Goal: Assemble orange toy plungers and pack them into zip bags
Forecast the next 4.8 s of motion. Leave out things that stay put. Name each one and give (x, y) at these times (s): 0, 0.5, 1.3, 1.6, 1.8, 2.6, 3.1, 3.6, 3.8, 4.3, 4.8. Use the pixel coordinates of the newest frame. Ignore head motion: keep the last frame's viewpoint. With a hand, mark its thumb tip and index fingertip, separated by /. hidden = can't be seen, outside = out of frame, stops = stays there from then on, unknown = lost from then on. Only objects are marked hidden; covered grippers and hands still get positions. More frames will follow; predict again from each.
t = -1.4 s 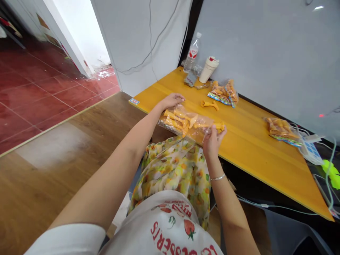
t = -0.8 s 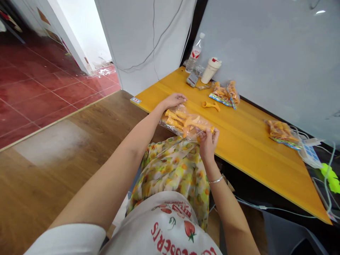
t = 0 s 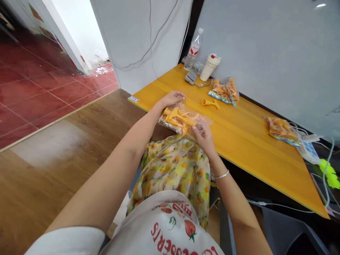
clear bag of orange toys: (184, 120) (186, 120) (189, 121) (186, 121) (185, 120) (182, 118) (184, 116) (176, 114) (171, 114) (187, 112) (207, 122)
orange T-handle plunger: (211, 103) (211, 103) (229, 115) (223, 131) (214, 127) (198, 117) (194, 111) hidden hidden hidden hidden
left hand: (186, 99)/(185, 99) (186, 99)/(185, 99) (186, 99)/(185, 99) (186, 99)/(185, 99) (186, 99)/(185, 99) (186, 99)/(185, 99) (186, 99)/(185, 98) (198, 108)/(194, 99) (203, 121)/(197, 106) (203, 109)/(202, 95) (209, 119)/(198, 101)
right hand: (193, 126)/(193, 124) (209, 115)/(206, 115) (231, 116)/(230, 114) (237, 130)/(237, 128) (226, 127)/(225, 125) (206, 117)/(209, 117) (205, 110)/(203, 108) (204, 113)/(200, 114) (199, 114)/(199, 118) (205, 110)/(206, 110) (209, 110)/(206, 112)

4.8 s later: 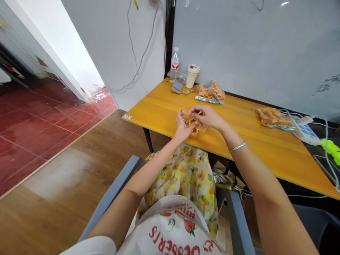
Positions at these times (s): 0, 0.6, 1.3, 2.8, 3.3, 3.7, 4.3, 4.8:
clear bag of orange toys: (193, 125) (200, 121) (211, 131) (205, 130) (206, 130) (205, 130) (204, 129) (207, 127)
left hand: (196, 122)/(182, 107) (189, 132)/(190, 127) (190, 131)/(193, 126) (193, 131)/(188, 139) (191, 129)/(187, 137) (187, 125)/(187, 126) (198, 143)/(204, 132) (198, 143)/(204, 133)
right hand: (191, 114)/(189, 116) (197, 140)/(195, 138) (201, 145)/(196, 145) (214, 139)/(214, 142) (213, 134)/(216, 139) (215, 136)/(218, 138) (216, 134)/(214, 135) (224, 138)/(221, 130)

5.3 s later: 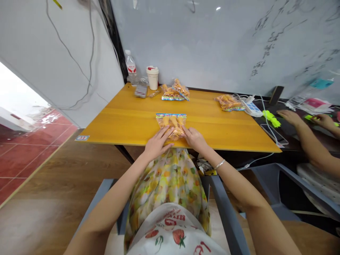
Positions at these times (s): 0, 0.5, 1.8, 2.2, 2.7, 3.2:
clear bag of orange toys: (172, 125) (173, 126) (219, 101) (220, 98) stops
clear bag with colorful header: (181, 89) (181, 89) (181, 89) (180, 88) (185, 92) (166, 107)
left hand: (173, 143)/(173, 129) (170, 129)/(165, 124) (173, 104)/(173, 113) (173, 104)/(173, 113) (170, 103)/(169, 106) (161, 101)/(159, 103)
right hand: (182, 135)/(182, 127) (184, 116)/(177, 119) (219, 92)/(223, 96) (183, 98)/(185, 91) (181, 100)/(179, 100) (181, 104)/(179, 103)

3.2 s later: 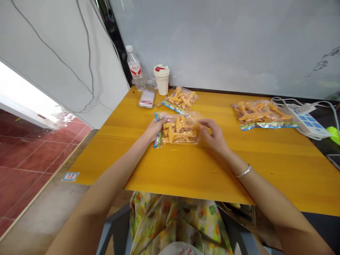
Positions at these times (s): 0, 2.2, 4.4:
clear bag with colorful header: (178, 130) (188, 141) (174, 100)
left hand: (171, 119)/(169, 120) (167, 115)/(175, 120) (154, 91)/(160, 93)
right hand: (201, 127)/(198, 124) (188, 153)/(186, 129) (207, 132)/(211, 121)

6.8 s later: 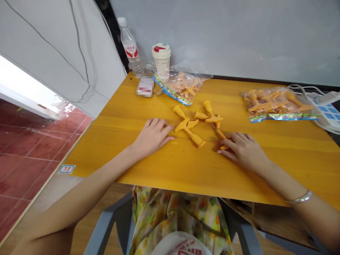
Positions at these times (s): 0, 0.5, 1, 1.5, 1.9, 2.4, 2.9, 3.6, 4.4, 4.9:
orange T-handle corkscrew plunger: (185, 127) (180, 138) (209, 189) (224, 167) (218, 144) (201, 145) stops
orange T-handle corkscrew plunger: (190, 123) (190, 123) (190, 123) (190, 123) (190, 123) (194, 127) (195, 175) (215, 249) (215, 148) (217, 151)
orange T-handle corkscrew plunger: (213, 117) (213, 117) (213, 117) (213, 117) (213, 117) (213, 117) (213, 117) (213, 117) (213, 117) (222, 110)
orange plunger cap: (198, 140) (193, 158) (184, 192) (157, 162) (157, 143) (154, 143) stops
orange plunger cap: (180, 112) (180, 112) (180, 112) (180, 112) (180, 112) (181, 118) (173, 142) (146, 223) (159, 143) (160, 145)
left hand: (173, 138)/(172, 130) (187, 159)/(180, 154) (182, 192)/(191, 189) (160, 163)/(163, 158) (160, 146)/(166, 138) (159, 146)/(168, 140) (172, 164)/(181, 160) (158, 241)/(150, 230) (161, 148)/(167, 141) (162, 149)/(166, 138)
right hand: (219, 149)/(222, 145) (228, 154)/(225, 147) (207, 177)/(203, 179) (221, 194)/(227, 183) (214, 158)/(217, 150) (190, 128)/(191, 123) (191, 173)/(189, 158) outside (205, 132)/(206, 124) (226, 111)/(220, 108)

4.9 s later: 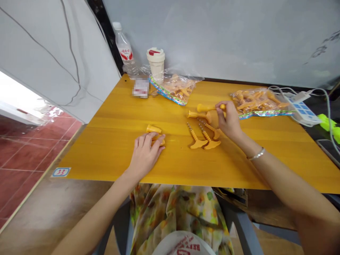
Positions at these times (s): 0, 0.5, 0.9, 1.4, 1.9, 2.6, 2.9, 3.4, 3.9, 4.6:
orange T-handle corkscrew plunger: (214, 108) (209, 191) (200, 226) (191, 185) (196, 227) (208, 134) (212, 136) stops
orange T-handle corkscrew plunger: (209, 117) (209, 117) (209, 117) (209, 117) (209, 117) (209, 117) (207, 116) (208, 103) (198, 204) (212, 239)
orange plunger cap: (202, 108) (188, 192) (175, 222) (166, 190) (164, 216) (164, 147) (159, 144) (162, 146) (160, 149) (160, 149)
orange plunger cap: (193, 114) (193, 114) (193, 114) (193, 114) (193, 114) (193, 114) (193, 116) (198, 94) (173, 181) (150, 226)
left hand: (160, 147)/(164, 136) (194, 195)/(188, 190) outside/(165, 234) (166, 197)/(169, 190) (168, 221)/(159, 205) (164, 150)/(167, 141) (162, 151)/(166, 140) (162, 153)/(166, 140) (167, 166)/(174, 162) (162, 250)/(149, 237)
right hand: (217, 109)/(212, 107) (209, 213)/(211, 213) (217, 253)/(205, 240) (216, 217)/(193, 225) unknown

